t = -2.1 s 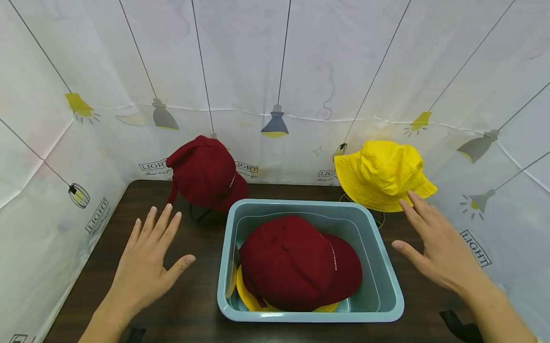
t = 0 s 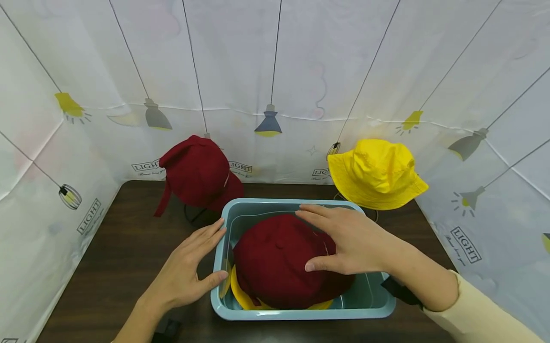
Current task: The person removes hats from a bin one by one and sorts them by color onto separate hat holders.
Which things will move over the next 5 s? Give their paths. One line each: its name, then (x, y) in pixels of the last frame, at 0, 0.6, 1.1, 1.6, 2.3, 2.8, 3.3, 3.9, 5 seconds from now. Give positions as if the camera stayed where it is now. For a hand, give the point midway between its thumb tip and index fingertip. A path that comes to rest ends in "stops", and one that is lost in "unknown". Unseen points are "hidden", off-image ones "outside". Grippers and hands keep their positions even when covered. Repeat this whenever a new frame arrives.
dark red baseball cap: (288, 261) (288, 261) (288, 261) (287, 261) (288, 262) (288, 262) (290, 259) (289, 248) (290, 219)
right hand: (306, 237) (292, 246) (287, 247) (283, 251) (285, 248) (285, 247) (292, 239) (303, 225) (307, 187)

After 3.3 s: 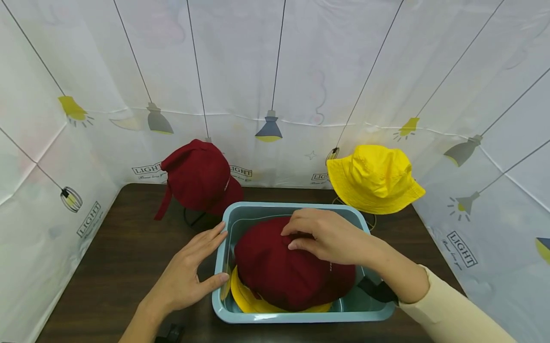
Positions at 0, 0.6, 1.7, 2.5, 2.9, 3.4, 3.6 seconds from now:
dark red baseball cap: (290, 261) (290, 250) (291, 221) (279, 189) (271, 175) (259, 157) (253, 153)
right hand: (293, 242) (304, 227) (308, 191) (293, 154) (284, 138) (275, 122) (270, 119)

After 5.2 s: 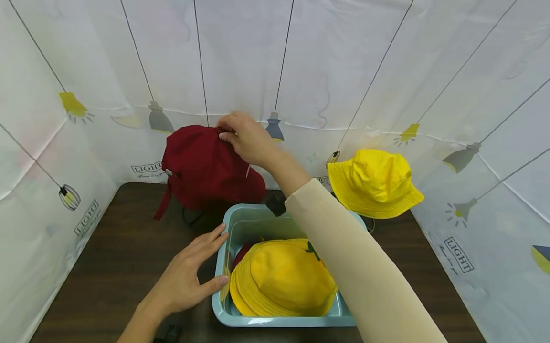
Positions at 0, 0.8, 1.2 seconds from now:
dark red baseball cap: (209, 168) (199, 173) (198, 173)
right hand: (227, 134) (216, 147) (220, 145)

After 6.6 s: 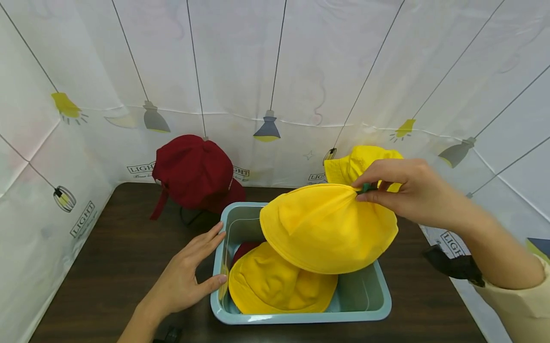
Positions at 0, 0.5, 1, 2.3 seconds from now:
yellow bucket hat with green sprout: (329, 228) (352, 199) (373, 180) (403, 150)
right hand: (364, 198) (391, 169) (409, 142) (435, 112)

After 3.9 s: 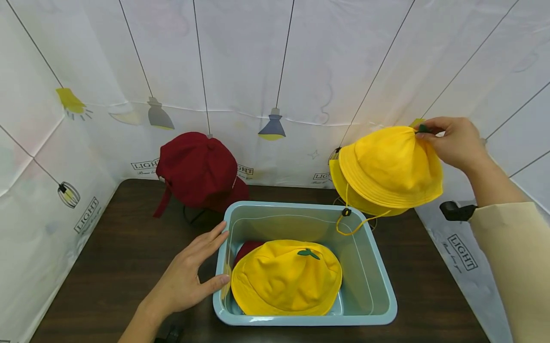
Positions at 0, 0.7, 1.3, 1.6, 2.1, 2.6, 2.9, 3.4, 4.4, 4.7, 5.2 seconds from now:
yellow bucket hat with green sprout: (392, 167) (382, 173) (381, 175) (381, 174) stops
right hand: (422, 132) (409, 142) (401, 145) (401, 146) (408, 142) (394, 152) (380, 163) (358, 182) (319, 226) (311, 237) (309, 253)

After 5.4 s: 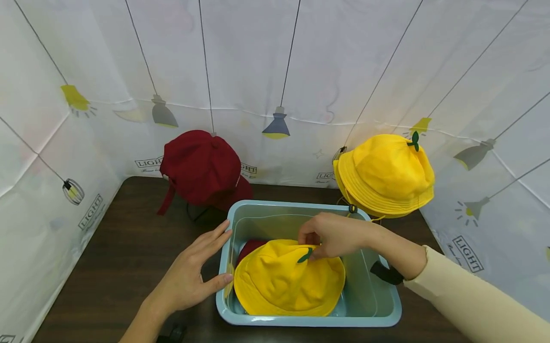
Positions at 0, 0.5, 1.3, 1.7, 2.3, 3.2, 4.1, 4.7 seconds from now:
yellow bucket hat with green sprout: (290, 277) (293, 275) (297, 261) (301, 254) (311, 242) (349, 221) (383, 181) (397, 168)
right hand: (314, 255) (320, 248) (329, 229) (335, 220) (347, 204) (376, 176) (419, 139) (438, 118)

